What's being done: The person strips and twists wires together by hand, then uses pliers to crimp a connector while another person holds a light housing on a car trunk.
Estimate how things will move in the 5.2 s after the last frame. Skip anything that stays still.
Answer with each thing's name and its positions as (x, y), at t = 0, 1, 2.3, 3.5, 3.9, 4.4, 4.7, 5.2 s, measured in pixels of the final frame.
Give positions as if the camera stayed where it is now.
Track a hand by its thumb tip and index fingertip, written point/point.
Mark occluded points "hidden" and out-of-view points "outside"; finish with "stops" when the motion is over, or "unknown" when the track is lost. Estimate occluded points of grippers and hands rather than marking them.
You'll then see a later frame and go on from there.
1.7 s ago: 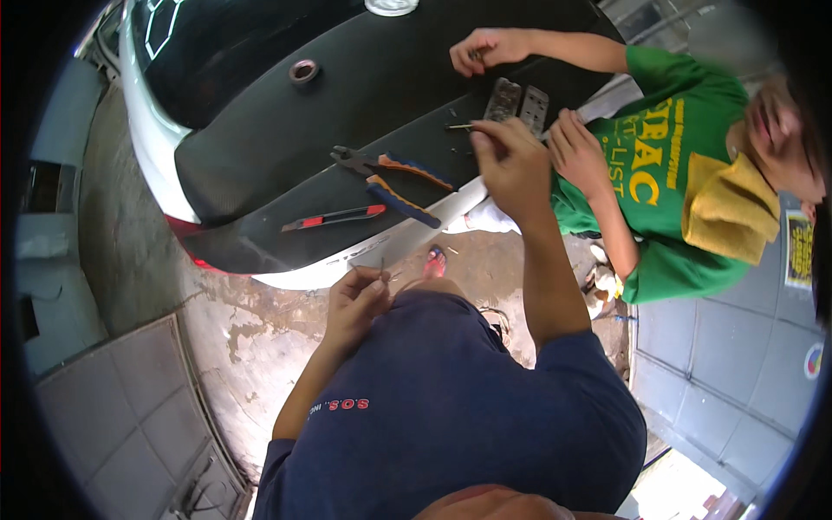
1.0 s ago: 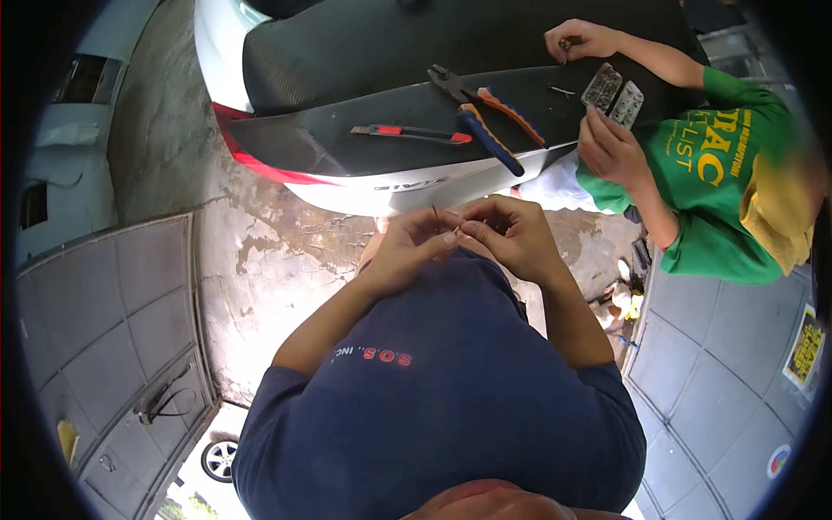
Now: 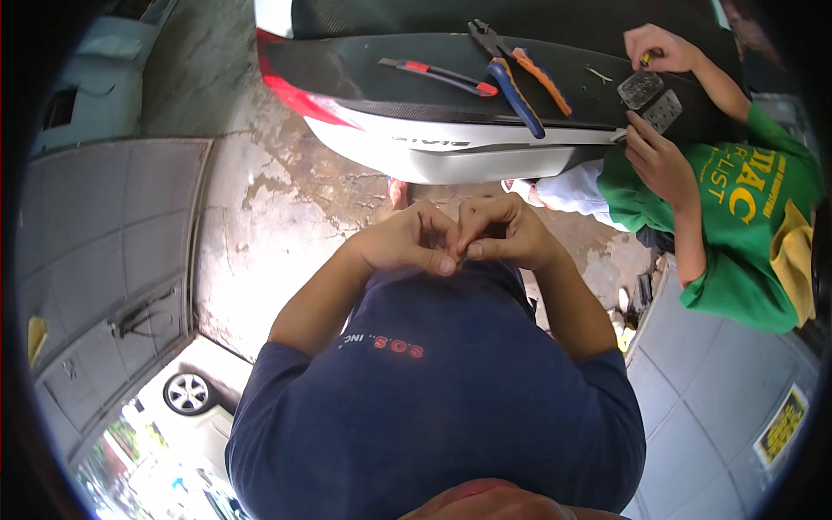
thin electrical wires with stripped ends: (462, 256) (326, 304) hidden (309, 303) (304, 302) (295, 290) (295, 286) (293, 282)
left hand: (453, 264)/(457, 258) (314, 303)/(320, 303) (290, 305)/(295, 306) (308, 310)/(311, 304) (300, 304)/(300, 301) (291, 293)/(292, 285) (291, 288)/(292, 283) (285, 288)/(287, 283)
right hand: (477, 247)/(471, 242) (329, 292)/(330, 280) (323, 310)/(317, 308) (314, 310)/(311, 303) (309, 302)/(306, 302) (304, 300)/(302, 292) (300, 298)/(300, 294) (305, 291)/(303, 275)

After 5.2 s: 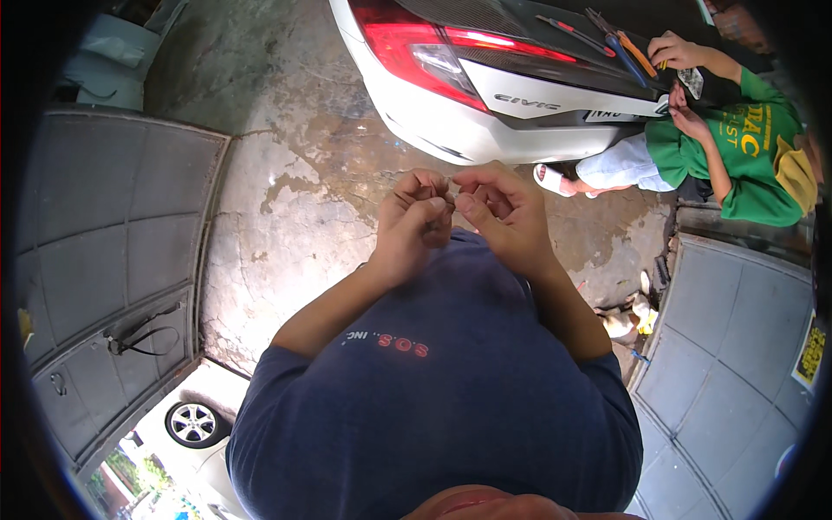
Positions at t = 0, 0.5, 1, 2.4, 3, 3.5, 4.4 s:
thin electrical wires with stripped ends: (450, 194) (448, 195) (444, 198) (463, 199) (481, 225) stops
left hand: (439, 201)/(440, 196) (440, 196)/(437, 195) (439, 195)/(442, 193) (453, 200)/(456, 195) (476, 231)/(479, 234) stops
right hand: (466, 204)/(461, 187) (460, 197)/(458, 191) (476, 208)/(472, 201) (487, 209)/(486, 200) (493, 225)/(496, 214) (498, 225)/(502, 212) (502, 222)/(502, 212)

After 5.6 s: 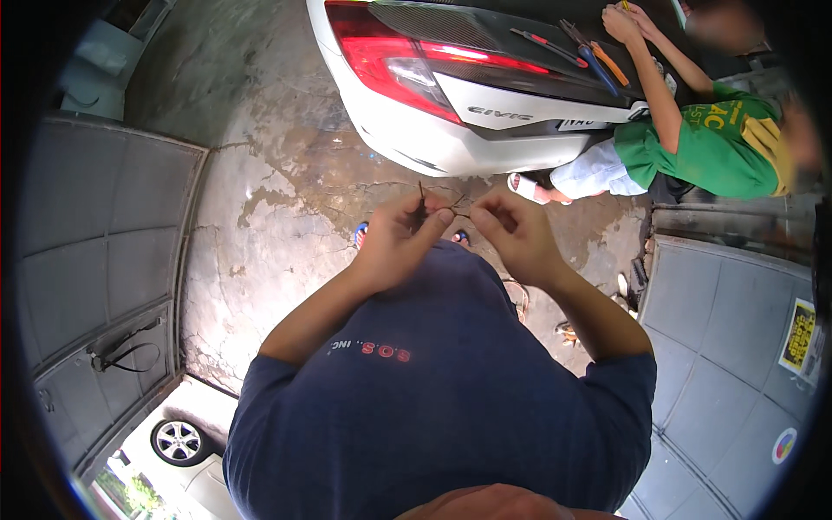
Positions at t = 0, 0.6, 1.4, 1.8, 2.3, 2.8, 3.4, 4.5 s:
left hand: (448, 218)/(453, 213) (446, 212)/(450, 211) (450, 217)/(457, 220) (457, 226)/(459, 217) (453, 222)/(458, 227) (452, 217)/(456, 215) (452, 223)/(457, 219) (434, 196)/(440, 192)
right hand: (470, 229)/(476, 219) (479, 213)/(482, 199) (488, 219)/(491, 220) (472, 208)/(470, 202) (476, 216)/(469, 205) (470, 209)/(467, 200) (469, 214)/(466, 206) (453, 205)/(454, 200)

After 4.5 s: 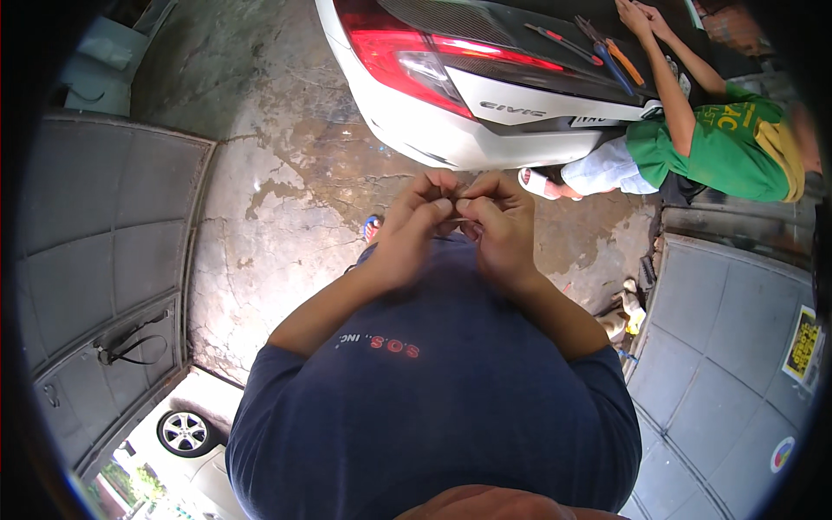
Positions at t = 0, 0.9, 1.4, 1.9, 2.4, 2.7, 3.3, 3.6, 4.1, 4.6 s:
thin electrical wires with stripped ends: (455, 211) (454, 190) (458, 211) (448, 204) (461, 203) (462, 207) (469, 209) (471, 208) (474, 214) (461, 208)
left hand: (446, 196)/(452, 191) (441, 184)/(445, 183) (445, 215)/(450, 195) (433, 199)/(444, 183) (450, 208)/(450, 205) (452, 209)/(451, 207) (463, 214)/(461, 212) (462, 212)/(462, 210) (466, 217)/(468, 212) (467, 217)/(473, 215)
right hand: (465, 205)/(466, 200) (459, 203)/(458, 172) (469, 204)/(462, 205) (465, 209)/(463, 183) (479, 215)/(474, 207) (479, 210)/(477, 198) (489, 212)/(489, 205) (486, 215)/(486, 205) (489, 213)/(491, 206) (497, 210)/(490, 197)

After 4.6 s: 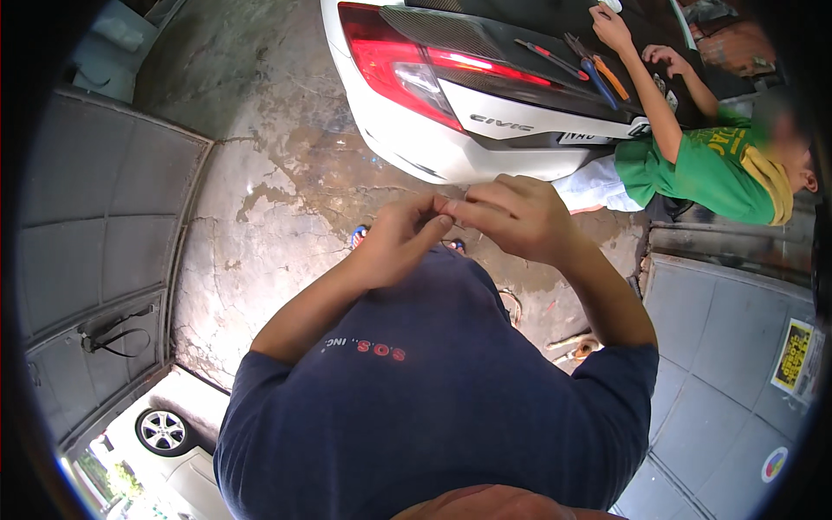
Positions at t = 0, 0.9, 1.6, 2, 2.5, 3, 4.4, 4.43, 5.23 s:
thin electrical wires with stripped ends: (443, 213) (450, 229) (455, 235) (461, 234) (457, 224) (451, 208) (545, 161) (547, 155) (626, 153)
left hand: (449, 223)/(455, 222) (446, 234)/(447, 239) (448, 239)/(448, 245) (455, 235)/(460, 240) (453, 233)/(450, 236) (442, 199)/(444, 202) (537, 161)/(536, 168) (541, 156)/(539, 163) (635, 125)/(631, 119)
right hand: (477, 216)/(471, 202) (480, 233)/(481, 220) (473, 232)/(472, 224) (485, 222)/(480, 213) (468, 232)/(470, 220) (469, 209)/(468, 197) (554, 167)/(553, 155) (556, 162)/(553, 152) (603, 170)/(595, 162)

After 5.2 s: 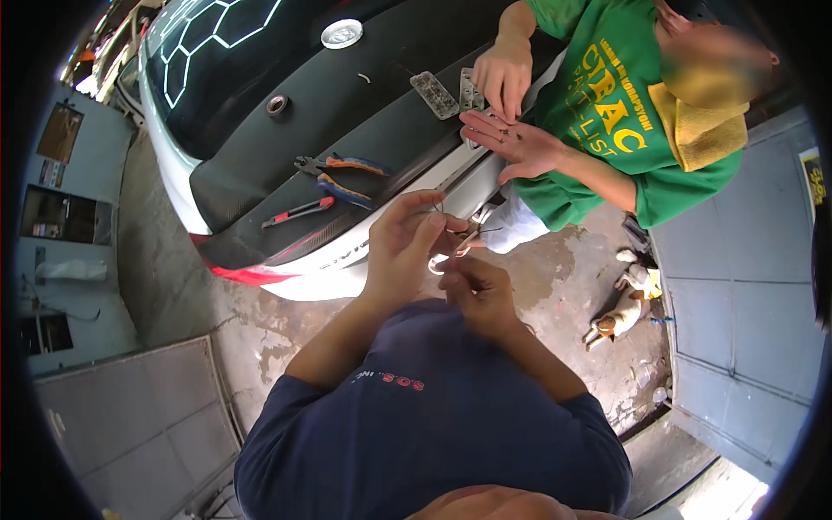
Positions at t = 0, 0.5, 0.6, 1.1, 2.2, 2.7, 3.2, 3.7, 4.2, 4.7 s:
thin electrical wires with stripped ends: (462, 242) (454, 232) (467, 236) (493, 218) (501, 254) (479, 246) (472, 239) (468, 222) (461, 211) (459, 210)
dark translucent light housing half: (434, 95) (434, 95) (434, 95) (434, 95) (434, 95) (441, 93) (426, 110) (425, 110) (419, 110) (420, 129)
left hand: (437, 215)/(437, 197) (398, 175)/(380, 151) (375, 153)/(359, 121) (396, 360)/(499, 200) (353, 191)/(352, 182) (420, 93)/(446, 80) (399, 114)/(437, 85) (393, 115)/(422, 85) (383, 116)/(422, 101) (402, 139)/(435, 127)
right hand: (450, 276)/(440, 269) (454, 261)/(445, 245) (462, 254)/(455, 239) (470, 256)/(461, 243) (492, 271)/(488, 259) (473, 258)/(469, 250) (468, 248)/(472, 241) (467, 231)/(462, 224) (461, 222)/(455, 215) (459, 222)/(457, 215)

